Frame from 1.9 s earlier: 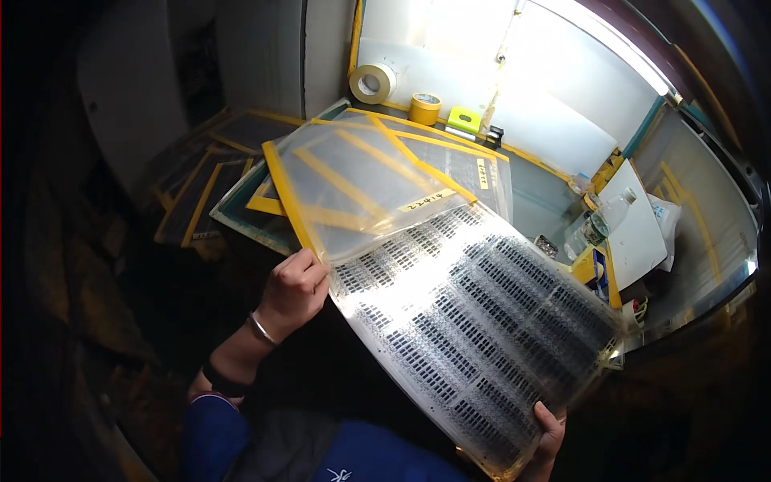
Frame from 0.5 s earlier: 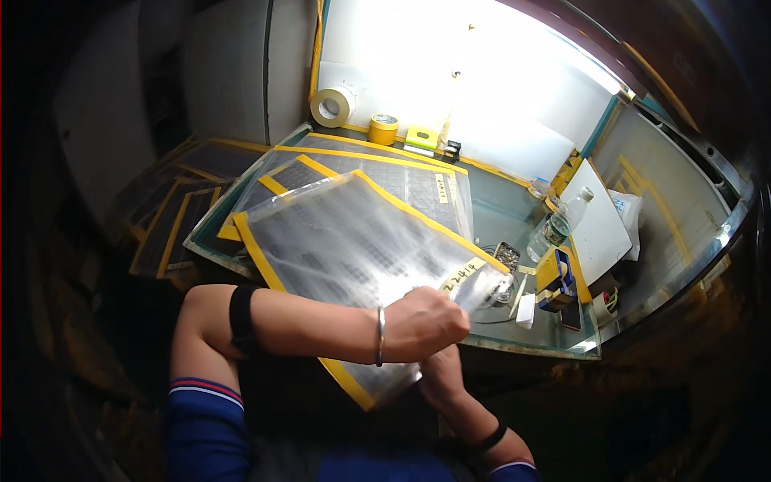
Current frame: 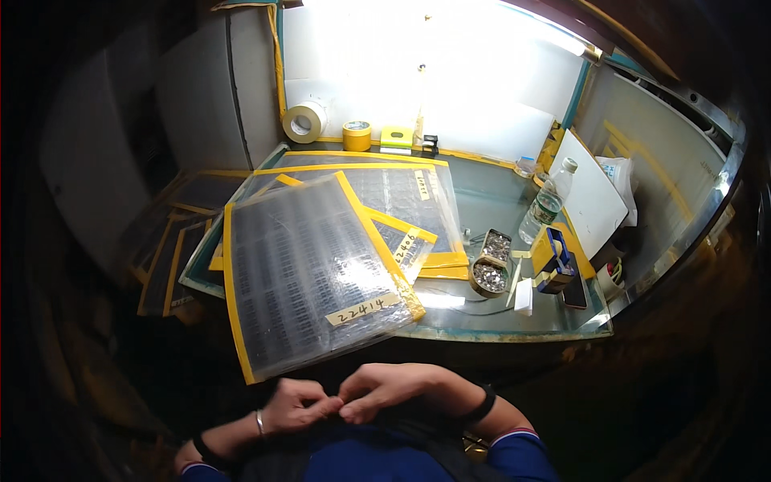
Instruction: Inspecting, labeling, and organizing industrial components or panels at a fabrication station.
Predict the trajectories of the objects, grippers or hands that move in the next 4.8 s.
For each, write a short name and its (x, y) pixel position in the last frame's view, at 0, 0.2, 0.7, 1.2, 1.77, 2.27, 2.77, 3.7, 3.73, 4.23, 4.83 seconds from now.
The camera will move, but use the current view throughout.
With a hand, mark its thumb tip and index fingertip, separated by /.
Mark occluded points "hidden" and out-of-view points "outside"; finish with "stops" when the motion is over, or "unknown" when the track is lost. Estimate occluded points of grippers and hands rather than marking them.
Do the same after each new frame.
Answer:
wide yellow-edged plastic sleeve labeled 22414: (311, 275) (311, 275) (248, 264) (190, 217) (177, 255) (177, 267) stops
wide patterned metal sheet: (313, 280) (313, 280) (246, 265) (185, 218) (175, 256) hidden hidden hidden hidden hidden hidden
narrow yellow-edged plastic sleeve labeled 22406: (392, 239) (392, 239) (392, 239) (392, 239) (392, 239) (392, 239) (332, 231) (338, 267) (338, 267) (342, 270) (341, 275)
narrow dark patterned metal sheet: (388, 239) (388, 239) (388, 239) (388, 239) (388, 239) (388, 239) (333, 231) (339, 267) (339, 267) (342, 269) (341, 275)
left hand: (336, 403)/(336, 400) (340, 361)/(366, 368) (220, 315)/(232, 309) (154, 276)/(156, 270) (185, 291)/(178, 296) (224, 235)/(223, 228) (393, 284)/(386, 275) (375, 331)/(377, 326) (375, 331)/(377, 326) (381, 337)/(382, 334) (396, 352)/(394, 351)
right hand: (344, 409)/(339, 411) (392, 356)/(378, 348) (459, 304)/(457, 298) (471, 299)/(470, 292) (481, 300)/(481, 293) (462, 299)/(461, 292) (455, 301)/(453, 294) (427, 336)/(432, 310) (426, 336)/(431, 311) (420, 332)/(406, 314) (395, 321)/(385, 316)

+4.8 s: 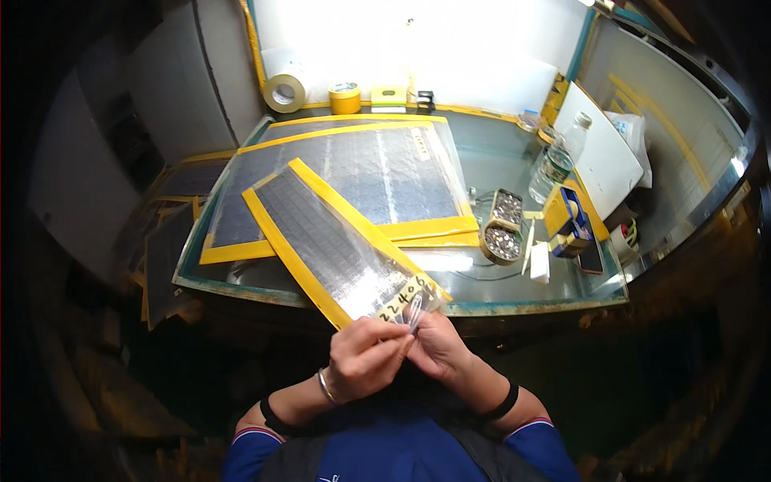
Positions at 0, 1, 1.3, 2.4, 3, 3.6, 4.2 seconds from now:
narrow yellow-edged plastic sleeve labeled 22406: (337, 247) (350, 264) (385, 249) (404, 297) (332, 237) (275, 224) (305, 206)
narrow dark patterned metal sheet: (337, 247) (349, 264) (385, 249) (411, 300) (464, 294) (499, 296) (489, 287)
left hand: (406, 339)/(403, 340) (217, 207)/(231, 207) (245, 180)/(263, 186) (298, 184)/(303, 213) (301, 257)/(309, 209) (241, 242)/(260, 223) (300, 238)/(330, 221)
right hand: (401, 301)/(389, 295) (466, 313)/(460, 293) (503, 311)/(500, 286) (555, 338)/(558, 310) (570, 331)/(569, 307) (608, 357)/(612, 334) (604, 354)/(608, 330)

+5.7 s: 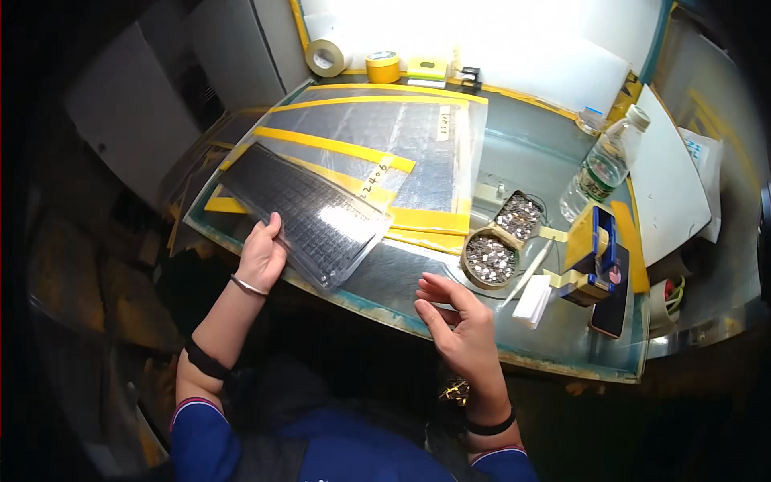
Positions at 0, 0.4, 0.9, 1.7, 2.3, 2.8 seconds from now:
narrow dark patterned metal sheet: (307, 211) (306, 213) (311, 209) (314, 212) (314, 212) (292, 214)
left hand: (271, 216)/(274, 212) (280, 216)/(280, 215) (287, 226)/(281, 248) (495, 232)/(517, 234) (523, 237)/(494, 205) (327, 291)/(338, 257)
right hand: (419, 304)/(425, 275) (424, 300)/(429, 276) (425, 303)/(423, 280) (430, 306)/(422, 293) (434, 302)/(424, 287) (447, 293)/(440, 278)

